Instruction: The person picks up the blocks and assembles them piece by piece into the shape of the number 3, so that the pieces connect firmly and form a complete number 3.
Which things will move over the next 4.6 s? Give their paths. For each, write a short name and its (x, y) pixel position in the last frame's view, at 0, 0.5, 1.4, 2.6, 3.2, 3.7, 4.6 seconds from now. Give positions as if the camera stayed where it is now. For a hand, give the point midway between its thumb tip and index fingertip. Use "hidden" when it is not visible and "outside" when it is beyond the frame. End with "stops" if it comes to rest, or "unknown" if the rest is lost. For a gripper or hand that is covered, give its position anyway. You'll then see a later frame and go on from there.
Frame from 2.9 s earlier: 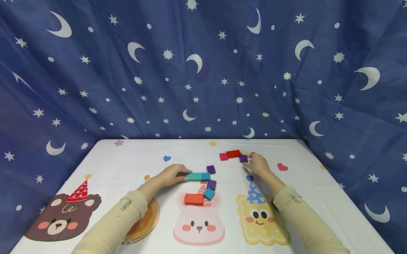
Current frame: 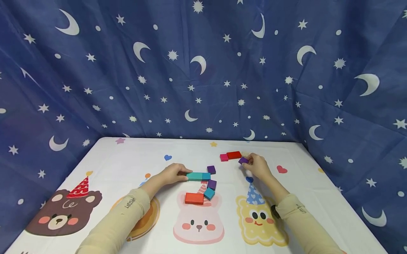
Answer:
purple square block: (244, 161) (238, 158) (218, 160) (191, 184) (179, 193) stops
right hand: (244, 162) (238, 160) (218, 162) (189, 185) (176, 195) stops

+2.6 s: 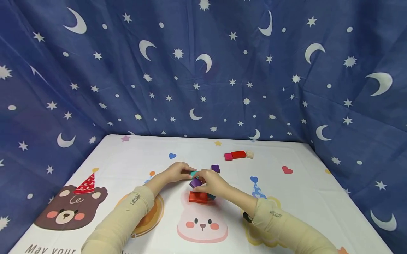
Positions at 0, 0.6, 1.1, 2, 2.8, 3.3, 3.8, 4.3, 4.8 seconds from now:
purple square block: (195, 183) (183, 192) stops
right hand: (193, 184) (181, 194) (180, 197) (181, 194) (181, 193) (188, 187) (193, 189) (203, 179) (213, 172)

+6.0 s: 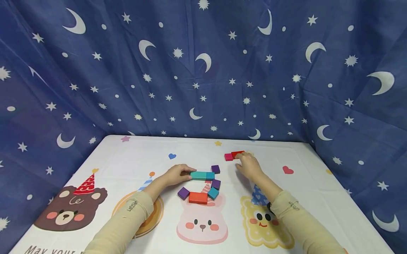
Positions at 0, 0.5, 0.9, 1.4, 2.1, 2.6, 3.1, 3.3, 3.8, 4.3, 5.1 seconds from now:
cream square block: (251, 154) (251, 154) (251, 154) (251, 154) (249, 154) (251, 154) (251, 156) (247, 155) (241, 153) (230, 153) (218, 155)
right hand: (236, 162) (247, 157) (251, 154) (251, 155) (251, 156) (253, 155) (252, 156) (248, 156) (241, 153) (231, 154) (219, 156)

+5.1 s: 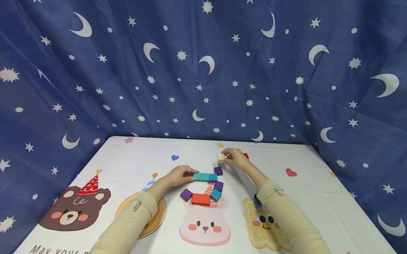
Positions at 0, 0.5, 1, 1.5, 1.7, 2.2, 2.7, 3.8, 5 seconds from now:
cream square block: (221, 157) (217, 160) (216, 161) stops
right hand: (221, 157) (217, 161) (216, 161) (216, 162) (217, 162) (218, 163) (218, 164) (220, 164) (236, 156)

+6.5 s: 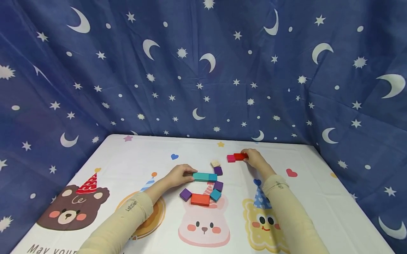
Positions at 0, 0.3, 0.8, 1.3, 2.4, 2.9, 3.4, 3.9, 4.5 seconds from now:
red rectangular block: (241, 157) (241, 157) (241, 156) (241, 154) (232, 151) (224, 151) (217, 151) (210, 153) (204, 158)
right hand: (242, 156) (242, 157) (242, 157) (242, 155) (234, 153) (226, 153) (219, 152) (212, 154) (206, 157)

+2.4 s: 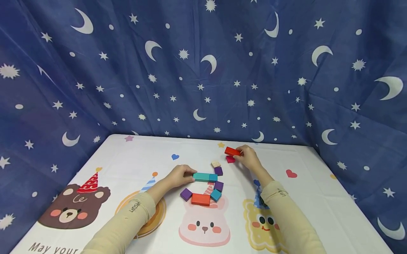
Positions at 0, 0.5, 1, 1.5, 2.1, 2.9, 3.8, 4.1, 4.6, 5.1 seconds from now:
red rectangular block: (233, 152) (224, 151) (218, 152) (211, 154) (205, 158) stops
right hand: (234, 153) (226, 153) (220, 153) (213, 154) (206, 158) stops

